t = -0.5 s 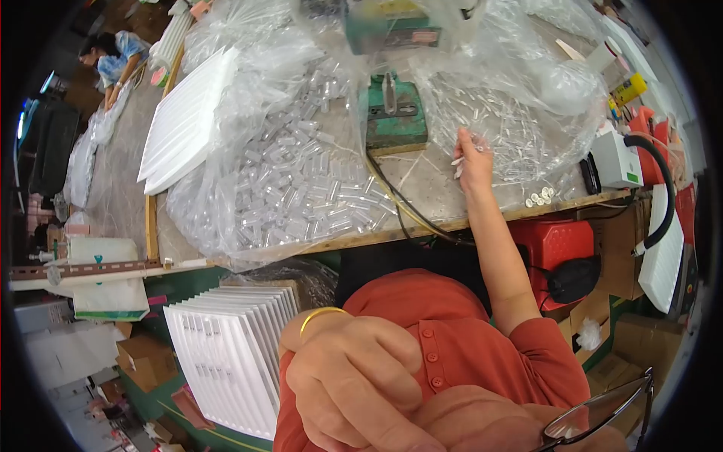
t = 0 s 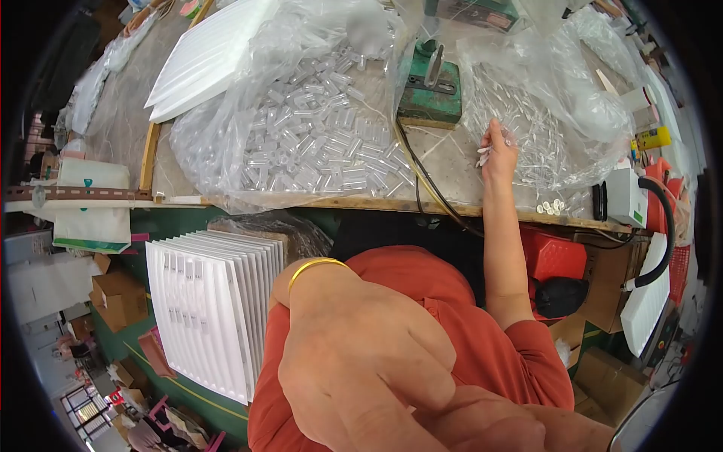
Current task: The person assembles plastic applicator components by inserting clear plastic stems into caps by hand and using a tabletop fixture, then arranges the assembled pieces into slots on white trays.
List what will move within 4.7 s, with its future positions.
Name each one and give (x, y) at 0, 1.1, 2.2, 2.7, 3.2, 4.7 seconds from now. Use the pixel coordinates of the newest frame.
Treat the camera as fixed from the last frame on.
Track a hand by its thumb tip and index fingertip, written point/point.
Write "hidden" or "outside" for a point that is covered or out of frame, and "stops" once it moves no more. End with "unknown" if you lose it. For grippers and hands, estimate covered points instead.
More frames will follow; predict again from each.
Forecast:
bunch of clear plastic stems: hidden (493, 147) (484, 139) (468, 126) (470, 94) (454, 107)
clear plastic cap: hidden hidden (359, 64) (393, 72) (438, 60) hidden
left hand: outside (430, 440)/outside (353, 73)/(363, 61) (396, 81)/(395, 78) (447, 59)/(438, 58) (389, 90)/(391, 78)

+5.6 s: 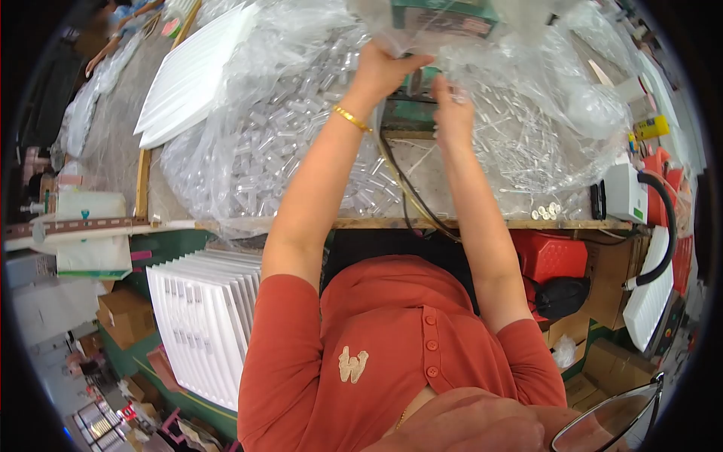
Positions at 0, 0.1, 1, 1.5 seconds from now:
bunch of clear plastic stems: (455, 97) (461, 102) (445, 120) (464, 113)
clear plastic cap: hidden hidden (366, 90) (417, 81)
left hand: (430, 58)/(422, 47) (426, 58)/(418, 48) (370, 103)/(368, 90) (426, 99)/(418, 92)
right hand: (439, 78)/(435, 86) (450, 84)/(439, 92) (425, 124)/(426, 123) (431, 108)/(436, 109)

